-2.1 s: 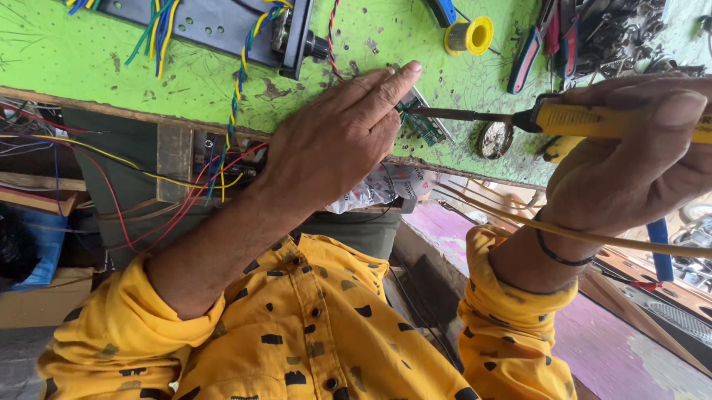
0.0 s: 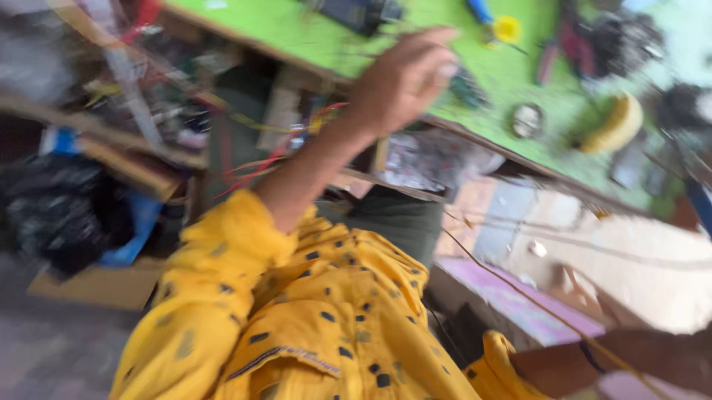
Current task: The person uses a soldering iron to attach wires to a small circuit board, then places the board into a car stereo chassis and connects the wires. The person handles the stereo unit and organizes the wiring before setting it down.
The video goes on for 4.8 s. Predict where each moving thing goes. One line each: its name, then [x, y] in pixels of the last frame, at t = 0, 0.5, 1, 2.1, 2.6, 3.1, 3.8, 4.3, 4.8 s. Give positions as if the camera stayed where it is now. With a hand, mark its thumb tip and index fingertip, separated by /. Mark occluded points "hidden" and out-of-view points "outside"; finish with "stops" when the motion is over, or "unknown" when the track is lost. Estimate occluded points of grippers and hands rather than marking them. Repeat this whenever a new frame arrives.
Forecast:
yellow soldering iron: hidden [706, 317] outside outside outside outside outside outside hidden
small green circuit board: [465, 87] [423, 90] outside [393, 152] [389, 184] [387, 157] [372, 155] [363, 143] [342, 139]
left hand: [455, 69]/[457, 52] [411, 87]/[413, 69] [460, 29]/outside [396, 175]/[395, 150] [389, 203]/[391, 177] [385, 184]/[392, 154] [386, 176]/[379, 158] [376, 170]/[368, 150] [370, 163]/[353, 145]
right hand: outside outside outside [393, 208]/[422, 179] [389, 211]/[393, 196] [401, 179]/[398, 192] [399, 181]/[393, 200] [388, 183]/[387, 195] [376, 186]/[376, 194]

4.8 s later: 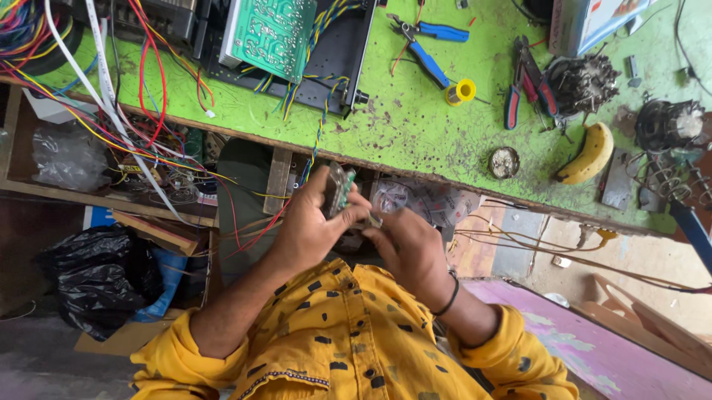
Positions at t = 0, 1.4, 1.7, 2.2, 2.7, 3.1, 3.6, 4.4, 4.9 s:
small green circuit board: [339, 191] [343, 215] [345, 216] [343, 203] [338, 213] [330, 209] [329, 209] [310, 207] [315, 212]
left hand: [367, 210]/[350, 195] [361, 226]/[349, 205] [368, 231]/[354, 209] [356, 231]/[351, 210] [358, 230]/[348, 216] [355, 221]/[343, 206] [362, 226]/[350, 213] [357, 218]/[348, 214] [355, 217]/[343, 212]
right hand: [377, 228]/[379, 235] [385, 217]/[389, 238] [386, 222]/[384, 240] [380, 239]/[376, 224] [371, 239]/[367, 236] [373, 228]/[380, 232] [372, 222]/[362, 245] [367, 224]/[369, 232] [361, 227]/[368, 219]

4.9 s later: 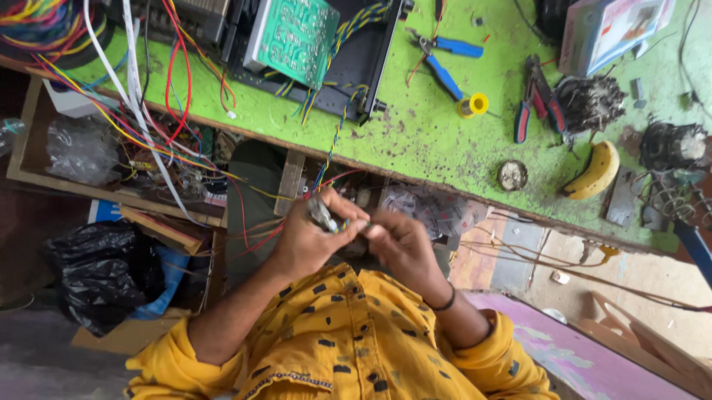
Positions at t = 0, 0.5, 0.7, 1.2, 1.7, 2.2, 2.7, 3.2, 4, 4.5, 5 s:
small green circuit board: [323, 216] [323, 219] [326, 220] [325, 218] [331, 219] [328, 227] [324, 226] [336, 231] [333, 221] [346, 202] [362, 182]
left hand: [362, 222]/[350, 217] [363, 227]/[347, 218] [357, 218]/[346, 215] [357, 220]/[344, 217] [364, 223]/[351, 220] [367, 234]/[352, 225] [362, 237]/[353, 225] [366, 233]/[357, 226] [365, 228]/[355, 222] [377, 226]/[362, 211] [367, 210]/[371, 196]
right hand: [367, 232]/[373, 225] [375, 219]/[368, 244] [366, 233]/[377, 227] [373, 227]/[374, 236] [373, 231]/[376, 226] [379, 223]/[373, 241] [379, 225]/[379, 242] [382, 228]/[381, 249] [370, 242]/[374, 236] [410, 231]/[406, 227] [360, 258]/[423, 196]

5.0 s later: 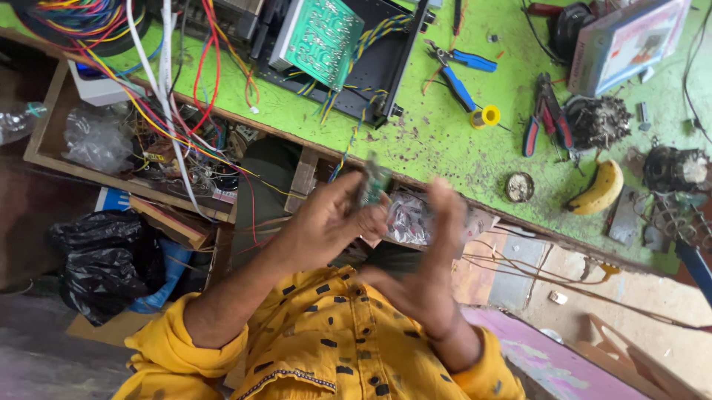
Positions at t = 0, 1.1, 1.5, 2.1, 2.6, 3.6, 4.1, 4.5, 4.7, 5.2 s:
small green circuit board: [373, 184] [442, 93] [425, 73] [412, 61] [410, 55] [392, 57] hidden hidden hidden hidden
black car stereo chassis: [339, 56] [341, 45] [339, 43] [343, 46] [346, 45] [338, 47] [334, 42] [339, 53] [375, 76] [364, 63]
left hand: [376, 212]/[380, 199] [389, 34]/outside [391, 81]/[409, 30] [389, 54]/[403, 45] [374, 73]/[355, 50] [318, 34]/[306, 13] [411, 72]/[392, 6] [390, 99]/[407, 34] [382, 122]/[421, 69] [355, 112]/[408, 67]
right hand: [366, 259]/[432, 201] [451, 40]/[476, 31] [405, 55]/[410, 25] [385, 62]/[382, 20] [402, 48]/[415, 27] [380, 81]/[397, 47] [389, 90]/[400, 43] [421, 95]/[453, 57] [430, 102]/[471, 61] [407, 99]/[431, 68]

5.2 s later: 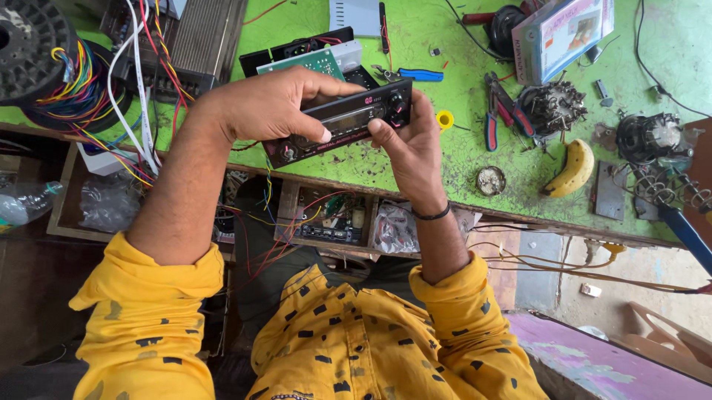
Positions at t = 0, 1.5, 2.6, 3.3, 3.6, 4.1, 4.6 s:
black car stereo chassis: [325, 98] [337, 128] [345, 134] [343, 125] stops
twisted yellow and blue wire bundle: [327, 71] [327, 71] [327, 71] [346, 130] [360, 101] [383, 90] [379, 88]
left hand: [327, 142]/[367, 94] [332, 201]/[306, 184] [342, 209]/[316, 193] [341, 201]/[318, 185] stops
right hand: [374, 122]/[391, 91] [387, 184]/[412, 158] [407, 182]/[425, 153] [390, 153]/[392, 141] [395, 131]/[391, 121] [403, 104]/[399, 88] [410, 100]/[397, 95]

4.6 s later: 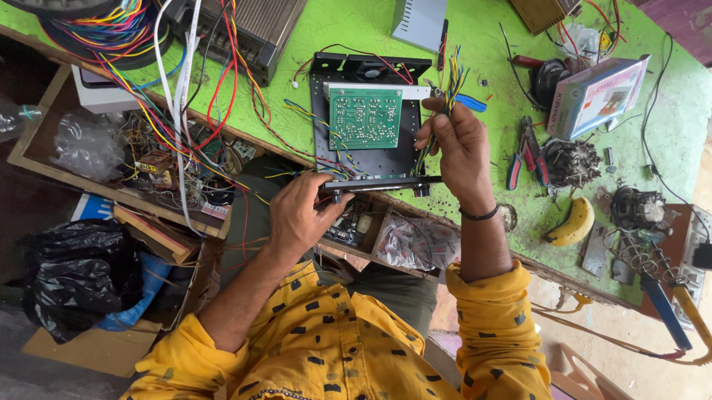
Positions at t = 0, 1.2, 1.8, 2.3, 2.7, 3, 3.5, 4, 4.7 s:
black car stereo chassis: [370, 126] [373, 125] [372, 125] [373, 126] [372, 126] [373, 126] [372, 127] [364, 124] [358, 108]
twisted yellow and blue wire bundle: [445, 106] [460, 118] [392, 122] [384, 117] [383, 117] [384, 117] [452, 119] [459, 154] [420, 109]
left hand: [348, 197]/[329, 176] [353, 198]/[335, 177] [351, 196]/[333, 177] [353, 197]/[334, 178] [353, 198]/[334, 178] [353, 197]/[334, 178] [351, 198]/[333, 179] [345, 199]/[325, 176] [340, 171]/[318, 153]
right hand: [438, 115]/[426, 107] [450, 116]/[455, 116] [403, 108]/[400, 107] [380, 107]/[382, 106] [380, 107]/[382, 106] [381, 106]/[383, 106] [461, 97]/[461, 96] [503, 162]/[521, 158] [404, 172]/[444, 144]

